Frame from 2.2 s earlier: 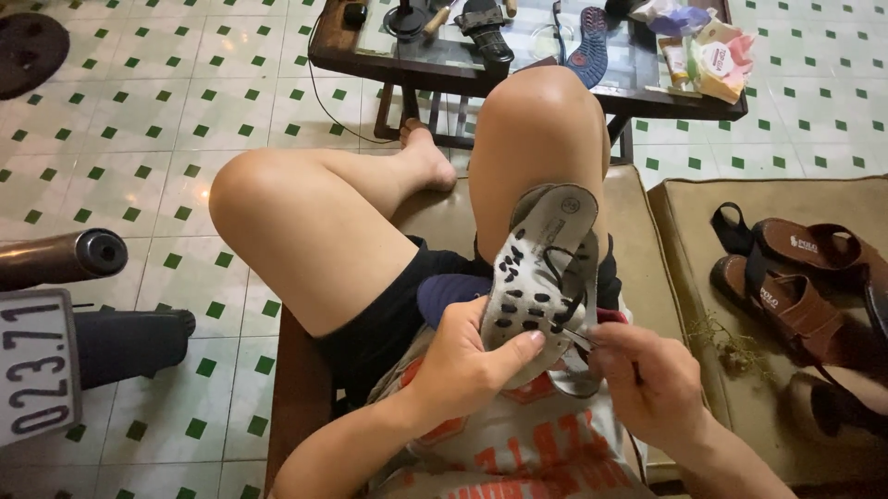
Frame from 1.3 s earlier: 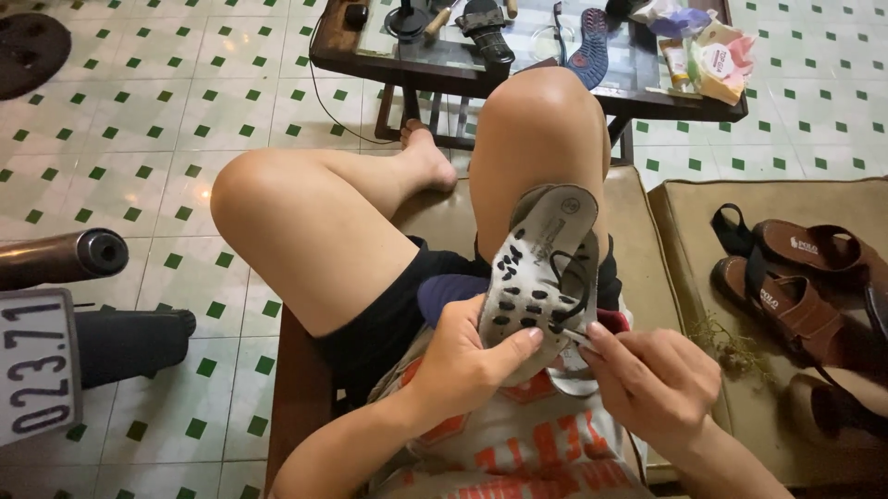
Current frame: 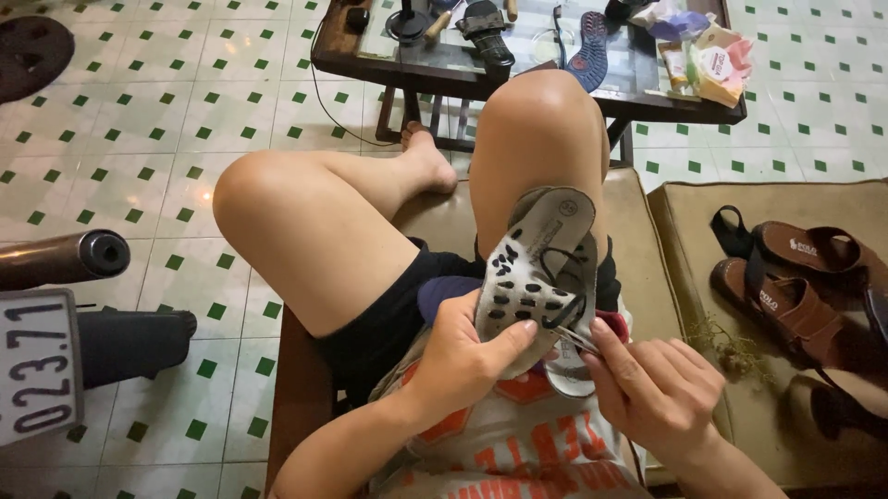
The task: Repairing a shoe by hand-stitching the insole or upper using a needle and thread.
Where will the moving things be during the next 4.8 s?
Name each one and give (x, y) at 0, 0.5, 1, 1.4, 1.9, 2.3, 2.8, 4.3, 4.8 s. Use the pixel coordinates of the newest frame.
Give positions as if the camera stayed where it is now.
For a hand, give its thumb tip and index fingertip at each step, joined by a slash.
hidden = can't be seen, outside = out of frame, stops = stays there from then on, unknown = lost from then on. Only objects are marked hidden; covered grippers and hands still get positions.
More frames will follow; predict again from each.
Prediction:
metal tweezers: (577, 340) (577, 338) (565, 332) (565, 330) (567, 333) (576, 338) (678, 295) hidden hidden
left hand: (538, 324)/(544, 314) (539, 323)/(545, 315) (537, 324)/(542, 319) (535, 330)/(539, 322) (537, 335)/(528, 339) (540, 336)/(539, 334) (527, 319)/(533, 309) (520, 307)/(528, 295) (522, 305)/(528, 294)
right hand: (591, 353)/(594, 324) (585, 355)/(596, 322) (590, 347)/(588, 336) (587, 347)/(582, 330) (593, 347)/(591, 343) (598, 353)/(589, 340) (679, 308)/(679, 305) unknown

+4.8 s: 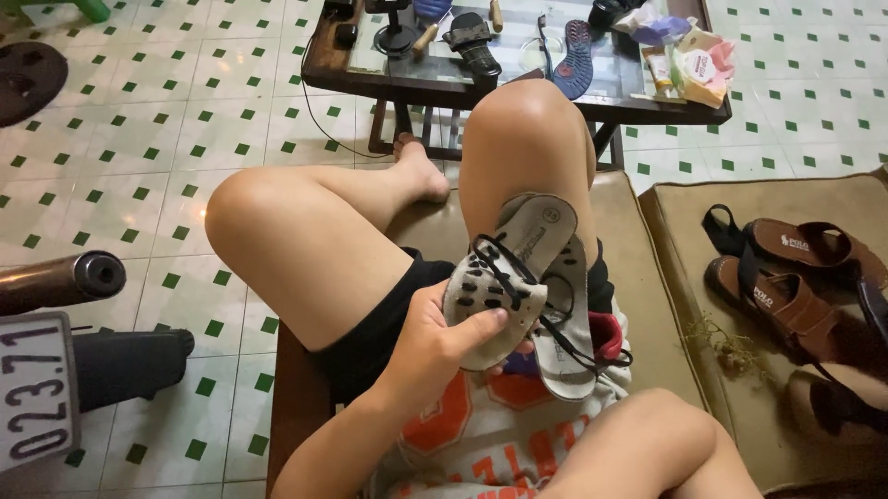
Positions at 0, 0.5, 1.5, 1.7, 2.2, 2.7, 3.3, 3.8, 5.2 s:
metal tweezers: hidden hidden (529, 321) (526, 326) (542, 327) (529, 322) (546, 328) (541, 324) (539, 333)
left hand: (509, 313)/(515, 301) (506, 314)/(514, 301) (502, 320)/(505, 316) (502, 321)/(509, 314) (507, 326)/(514, 318) (505, 321)/(513, 312) (509, 328)/(511, 325) (509, 329)/(512, 324) (511, 332)/(509, 332)

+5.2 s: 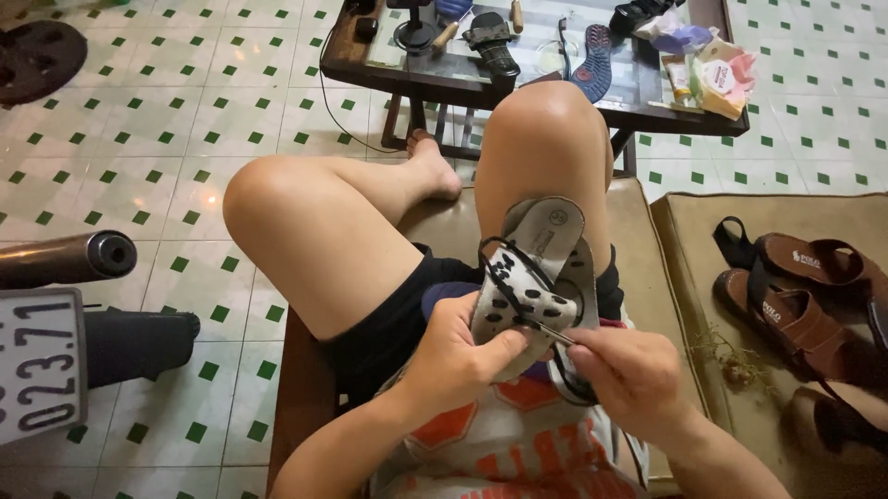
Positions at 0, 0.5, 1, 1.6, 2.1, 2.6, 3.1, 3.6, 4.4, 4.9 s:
metal tweezers: (555, 335) (560, 321) (551, 330) (555, 325) (558, 327) (565, 326) stops
left hand: (528, 333)/(526, 333) (526, 321)/(534, 315) (524, 321)/(535, 310) (526, 326)/(530, 321) (528, 326)/(529, 323) (529, 327)/(534, 323) (529, 329)/(532, 326) stops
right hand: (573, 349)/(568, 343) (584, 332)/(585, 324) (591, 338)/(576, 338) (572, 342)/(571, 320) (568, 343)/(567, 319) (576, 342)/(574, 317) stops

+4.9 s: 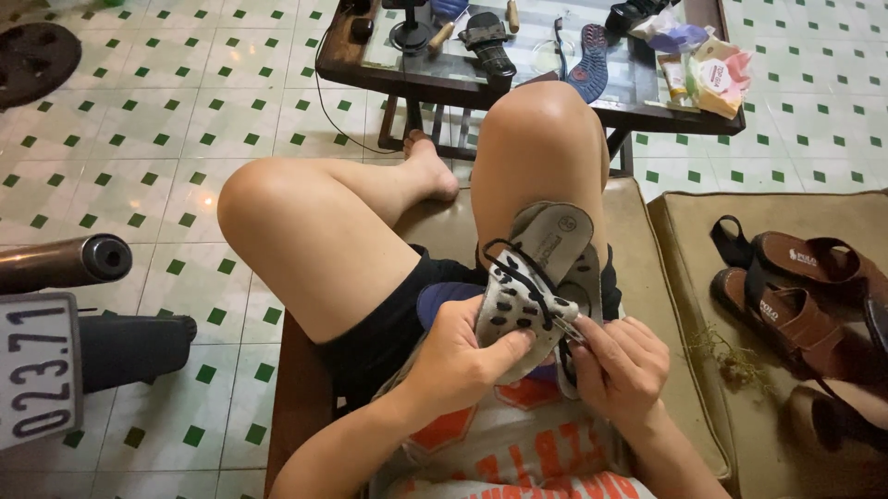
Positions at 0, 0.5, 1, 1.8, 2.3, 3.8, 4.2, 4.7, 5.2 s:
metal tweezers: (569, 328) (568, 328) (571, 330) (562, 327) (548, 325) (556, 331) stops
left hand: (530, 334)/(532, 333) (532, 335)/(533, 331) (531, 334)/(533, 335) (526, 322)/(533, 316) (526, 325)/(531, 319) (528, 334)/(531, 327) (525, 331)/(528, 327) (524, 325)/(527, 319) (523, 322)/(530, 315)
right hand: (581, 346)/(577, 320) (581, 344)/(576, 320) (581, 343)/(577, 319) (591, 358)/(582, 325) (570, 343)/(565, 324) (578, 346)/(568, 344) (569, 347)/(572, 326) (584, 342)/(589, 343) (591, 342)/(577, 342)

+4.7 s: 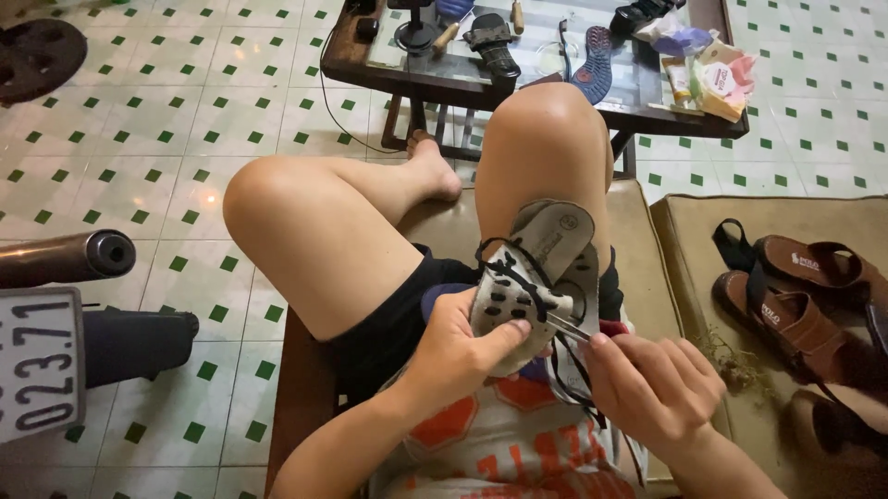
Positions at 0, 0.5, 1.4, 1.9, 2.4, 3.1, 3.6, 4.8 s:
right hand: (589, 342)/(594, 342) (596, 341)/(583, 341) (589, 338)/(578, 337) (578, 343)/(576, 326) (584, 338)/(577, 332) (582, 336)/(578, 336) (577, 344)/(579, 324) (601, 338)/(606, 326)

